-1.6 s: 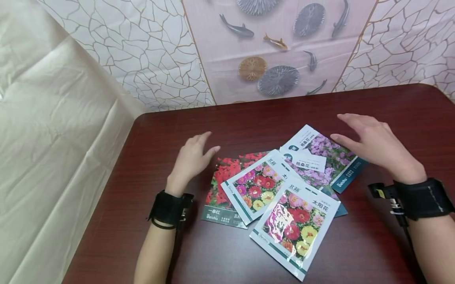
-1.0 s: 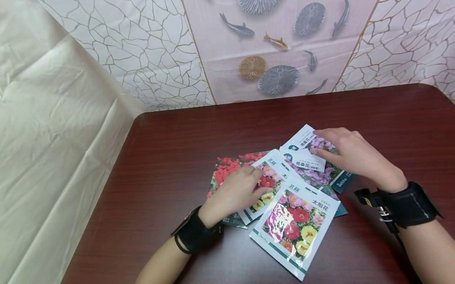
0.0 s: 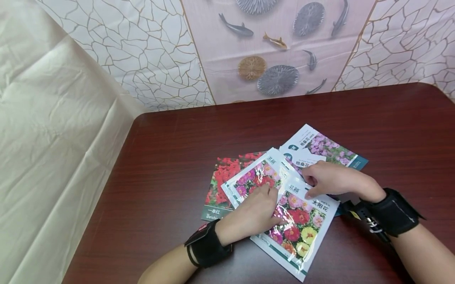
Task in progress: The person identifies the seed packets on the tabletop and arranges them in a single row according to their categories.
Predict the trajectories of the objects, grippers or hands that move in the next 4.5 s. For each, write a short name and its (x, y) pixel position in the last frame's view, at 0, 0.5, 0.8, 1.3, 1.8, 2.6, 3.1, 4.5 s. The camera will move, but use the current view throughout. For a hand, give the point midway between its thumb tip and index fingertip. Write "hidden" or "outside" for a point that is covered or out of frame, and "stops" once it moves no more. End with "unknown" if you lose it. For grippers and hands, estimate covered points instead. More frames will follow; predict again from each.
white seed packet with multicolored flowers: (296, 224) (298, 220) (300, 207) (295, 196) (275, 172) (191, 136) (169, 146) (156, 165)
left hand: (284, 208) (282, 197) (283, 192) (279, 186) (258, 166) (179, 135) (159, 142) (142, 160)
right hand: (310, 192) (309, 181) (314, 172) (315, 165) (322, 154) (341, 142) (352, 134) (355, 136)

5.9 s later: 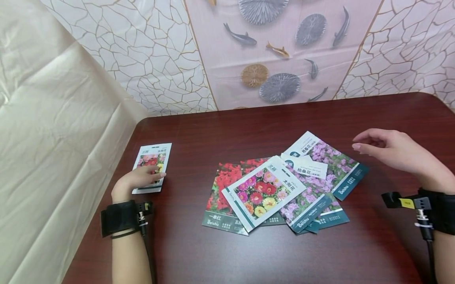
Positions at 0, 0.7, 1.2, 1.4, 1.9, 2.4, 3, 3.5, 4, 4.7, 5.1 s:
white seed packet with multicolored flowers: (152, 167) (145, 168) (141, 168) stops
left hand: (169, 170) (159, 169) (158, 169) (158, 171) (157, 168) (167, 155) (198, 156) (222, 170) (239, 183) (242, 190) (244, 189)
right hand: (356, 144) (355, 146) (355, 146) (355, 146) (355, 146) (353, 148) (350, 150) (347, 152) (331, 164) (321, 171) (322, 171)

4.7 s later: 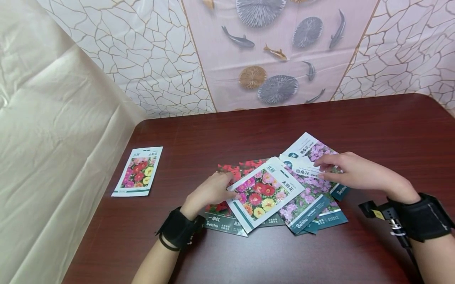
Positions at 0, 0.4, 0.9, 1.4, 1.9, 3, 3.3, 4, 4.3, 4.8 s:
white seed packet with multicolored flowers: (262, 193) (265, 196) (273, 184) (283, 171) (287, 174) (236, 144) (209, 137) (183, 149) (181, 160) (179, 166)
left hand: (241, 191) (243, 190) (249, 183) (259, 181) (270, 190) (222, 155) (198, 146) (174, 153) (171, 162) (168, 170)
right hand: (320, 171) (320, 171) (321, 165) (313, 169) (315, 171) (331, 159) (338, 154) (348, 147) stops

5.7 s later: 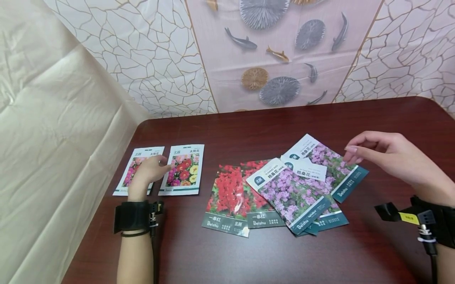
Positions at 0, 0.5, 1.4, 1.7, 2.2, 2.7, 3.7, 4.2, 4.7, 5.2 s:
left hand: (175, 163) (201, 168) (197, 169) (195, 169) (193, 168) (192, 168) (209, 161) (226, 170) (242, 195) (249, 206)
right hand: (348, 149) (348, 150) (350, 154) (349, 154) (348, 155) (348, 155) (345, 158) (333, 165) (311, 185) (298, 207)

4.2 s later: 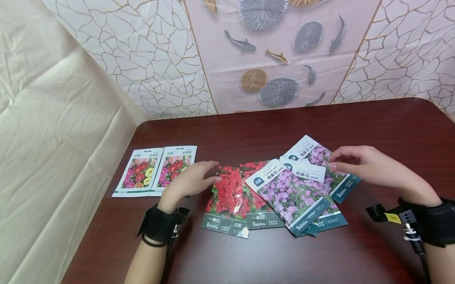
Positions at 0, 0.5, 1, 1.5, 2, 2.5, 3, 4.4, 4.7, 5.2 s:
red flower seed packet: (228, 200) (228, 200) (229, 200) (226, 199) (221, 191) (216, 183) (213, 176) (212, 170) stops
left hand: (225, 171) (241, 196) (248, 207) (243, 204) (237, 195) (233, 185) (231, 178) (228, 187) (227, 186) unknown
right hand: (332, 165) (310, 185) (297, 208) (296, 211) (299, 209) stops

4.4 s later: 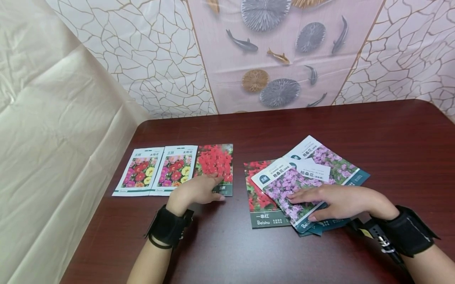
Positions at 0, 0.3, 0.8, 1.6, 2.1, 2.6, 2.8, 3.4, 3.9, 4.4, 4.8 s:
red flower seed packet: (263, 197) (263, 197) (263, 197) (263, 197) (263, 197) (264, 198) (265, 198) (267, 196) (269, 192) (265, 189) (262, 186)
stack of purple flower seed packets: (311, 185) (311, 185) (311, 185) (311, 185) (311, 185) (311, 185) (311, 185) (313, 185) (322, 184) (329, 182) (335, 180)

